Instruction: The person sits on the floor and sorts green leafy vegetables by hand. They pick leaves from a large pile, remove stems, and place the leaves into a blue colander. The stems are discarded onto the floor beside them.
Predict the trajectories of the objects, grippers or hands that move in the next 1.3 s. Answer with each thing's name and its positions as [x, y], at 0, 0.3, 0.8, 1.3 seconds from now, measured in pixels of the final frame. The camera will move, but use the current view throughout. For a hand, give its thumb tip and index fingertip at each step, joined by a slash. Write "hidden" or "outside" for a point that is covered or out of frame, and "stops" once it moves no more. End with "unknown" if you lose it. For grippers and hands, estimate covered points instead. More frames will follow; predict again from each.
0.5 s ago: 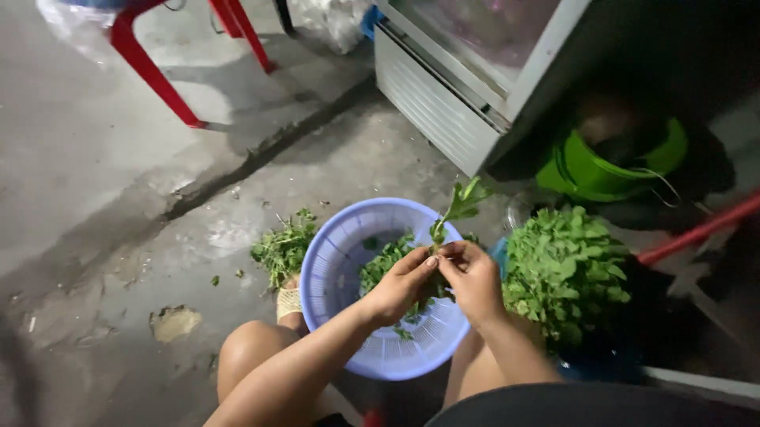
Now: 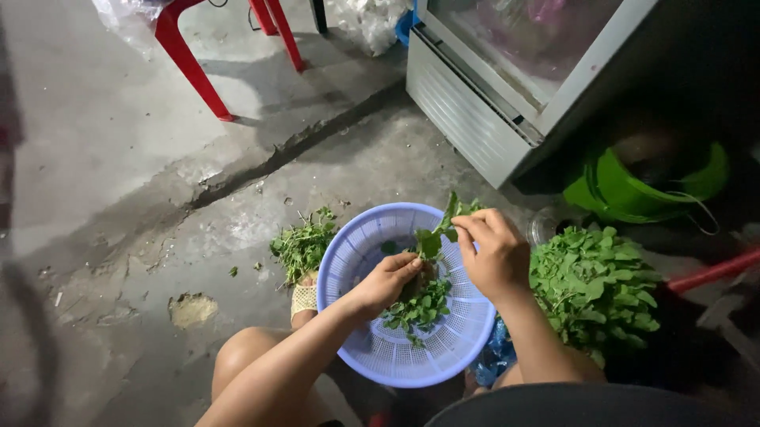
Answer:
leafy green vegetable sprig: [439, 230] [436, 237] [429, 241] [431, 246]
right hand: [461, 227]/[456, 223] [457, 230]/[454, 229] [444, 240]/[441, 239] [443, 239]/[437, 238]

